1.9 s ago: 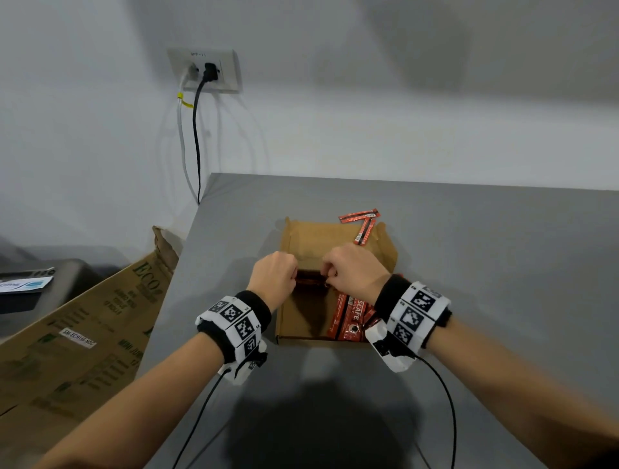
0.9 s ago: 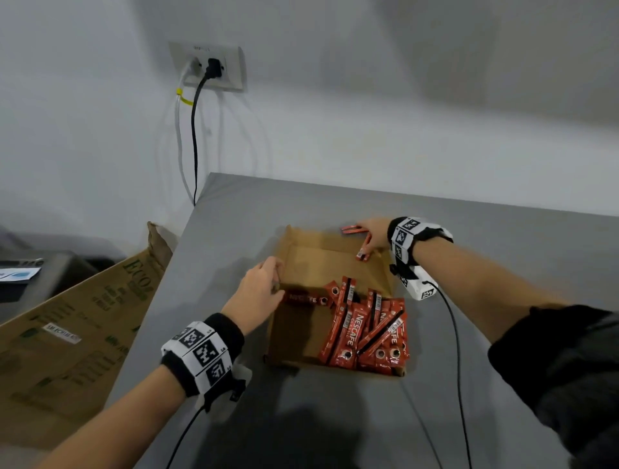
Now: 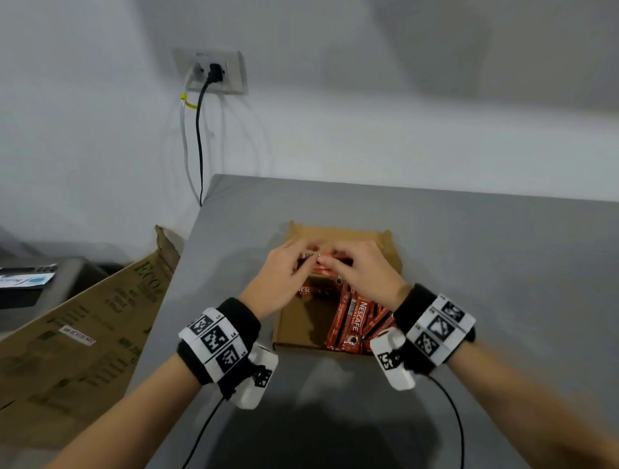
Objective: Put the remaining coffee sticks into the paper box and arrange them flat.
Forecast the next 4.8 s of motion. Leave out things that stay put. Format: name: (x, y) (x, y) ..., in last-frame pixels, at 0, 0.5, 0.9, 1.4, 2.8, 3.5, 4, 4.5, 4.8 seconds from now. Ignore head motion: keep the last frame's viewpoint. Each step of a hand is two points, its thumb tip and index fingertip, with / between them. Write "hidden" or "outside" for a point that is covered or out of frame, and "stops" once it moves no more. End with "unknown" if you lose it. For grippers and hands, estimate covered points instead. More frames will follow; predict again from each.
pair of red Nescafe coffee sticks: (320, 264) (313, 275) (316, 283) (315, 287) (302, 279) (306, 282) (300, 285) (309, 293) (310, 293)
left hand: (318, 253)/(325, 239) (305, 269)/(312, 265) (310, 288)/(313, 275) (293, 268)/(306, 270) (297, 273)/(307, 267) (292, 278)/(297, 270) (286, 273)/(290, 269) (295, 279)/(301, 283) (290, 279)/(297, 284)
right hand: (318, 259)/(317, 264) (331, 276)/(321, 274) (333, 278)/(324, 286) (335, 275)/(332, 279) (302, 276)/(301, 242) (316, 286)/(314, 274) (312, 293)/(305, 279) (329, 289)/(324, 288) (330, 287)/(326, 288)

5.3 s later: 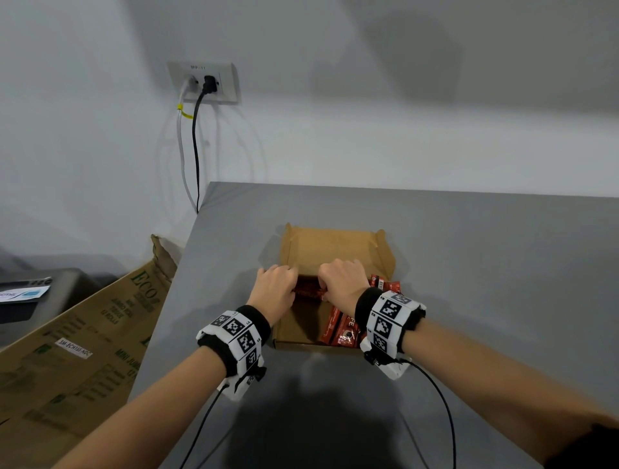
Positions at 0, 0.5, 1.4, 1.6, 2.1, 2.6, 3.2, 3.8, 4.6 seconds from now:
pair of red Nescafe coffee sticks: (308, 291) (308, 292) (294, 288) (294, 288) hidden hidden hidden hidden hidden
small bunch of red Nescafe coffee sticks: hidden hidden (347, 292) (342, 292) (338, 283) (327, 283) (301, 286) (316, 294) (301, 269)
left hand: (290, 283)/(293, 283) (289, 285)/(293, 287) (346, 319)/(333, 300) (339, 315)/(332, 295) (330, 302)/(332, 290) (326, 299)/(329, 288) (304, 286)/(298, 292) (324, 307)/(315, 292) (310, 280)/(305, 279)
right hand: (322, 288)/(322, 281) (326, 285)/(323, 283) (358, 289)/(357, 287) (357, 303)/(354, 297) (360, 270)/(355, 262) (330, 276)/(331, 272) (329, 262)/(332, 264) (341, 264)/(337, 267) (316, 269)/(314, 258)

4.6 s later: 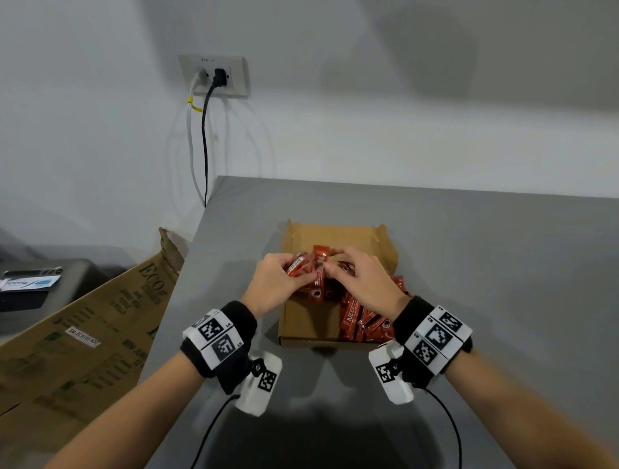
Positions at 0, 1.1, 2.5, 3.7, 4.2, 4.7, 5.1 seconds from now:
small bunch of red Nescafe coffee sticks: (308, 265) (309, 291) (313, 274) (300, 288) (307, 289) (304, 281) (311, 273)
left hand: (317, 275)/(312, 275) (299, 292)/(299, 290) (307, 280)/(305, 279) (300, 292)/(295, 284) (302, 291)/(300, 284) (321, 293)/(311, 280) (316, 284)/(321, 281)
right hand: (323, 264)/(321, 254) (329, 283)/(325, 279) (342, 262)/(336, 253) (325, 292)/(323, 293) (320, 292)/(323, 281) (302, 282)/(303, 281) (314, 263)/(319, 263)

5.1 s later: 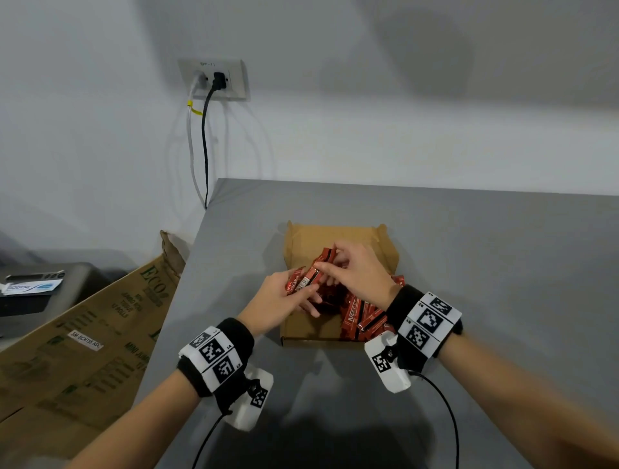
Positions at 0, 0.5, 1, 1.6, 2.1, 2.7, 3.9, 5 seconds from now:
small bunch of red Nescafe coffee sticks: (311, 273) (310, 275) (313, 283) (308, 298) (309, 293) (314, 291) (308, 269) (317, 292)
left hand: (317, 284)/(322, 281) (302, 275)/(302, 272) (303, 278)/(305, 275) (297, 293)/(299, 289) (304, 296)/(298, 294) (301, 286)/(297, 289) (307, 261)/(310, 259) (296, 292)/(295, 298)
right hand: (314, 263)/(319, 263) (322, 265)/(322, 262) (331, 281)/(322, 263) (327, 299)/(321, 300) (325, 291)/(322, 287) (344, 286)/(340, 284) (315, 280)/(314, 264) (338, 277)/(337, 278)

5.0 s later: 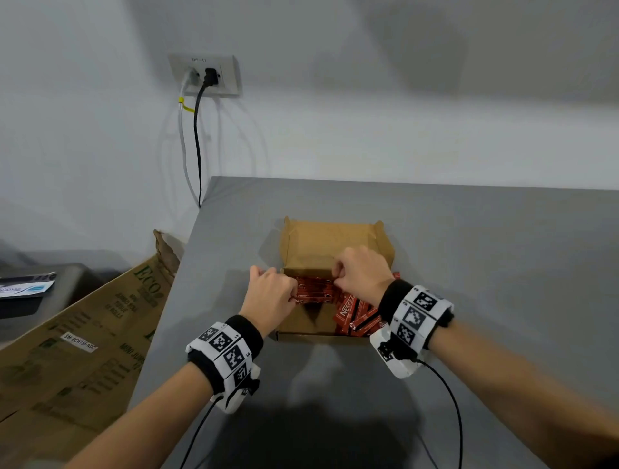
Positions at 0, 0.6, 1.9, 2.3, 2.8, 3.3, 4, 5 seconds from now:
few red Nescafe coffee sticks: hidden (345, 263) (329, 270) (336, 287) (327, 300) (350, 274) (354, 283) (343, 281)
left hand: (292, 290)/(291, 296) (313, 295)/(304, 295) (305, 295)/(304, 298) stops
right hand: (334, 275)/(333, 275) (333, 263)/(346, 255) (342, 277)/(341, 276) (336, 290)/(319, 272) (331, 292)/(321, 291) (354, 273)/(351, 275) (352, 282)/(351, 279) (347, 279)/(343, 280)

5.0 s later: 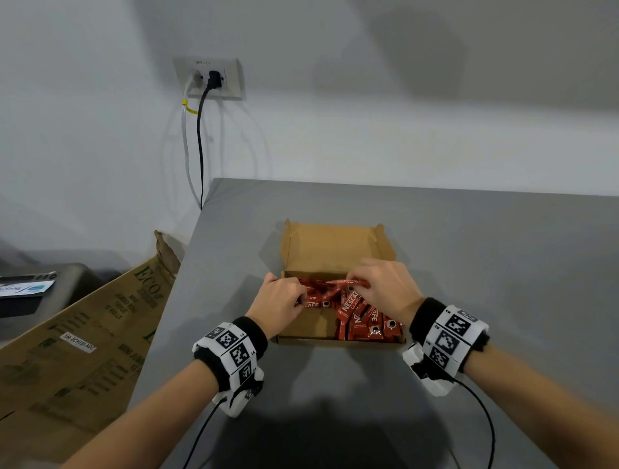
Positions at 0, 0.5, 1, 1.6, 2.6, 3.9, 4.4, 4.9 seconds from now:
few red Nescafe coffee sticks: (344, 284) (346, 291) (346, 285) (323, 284) (309, 288) (314, 281) (321, 270) (317, 279)
left hand: (302, 294)/(306, 299) (300, 295)/(305, 300) (303, 298)/(306, 300) (313, 300)/(304, 300) (315, 310)/(304, 305) (286, 320)/(292, 308) (299, 292)/(298, 277) (304, 276)/(313, 270)
right hand: (348, 282)/(344, 283) (347, 301)/(347, 288) (349, 292)/(349, 291) (318, 298)/(324, 288) (319, 309)/(323, 304) (324, 299)/(331, 290) (332, 279)/(333, 279) (329, 275)/(316, 276)

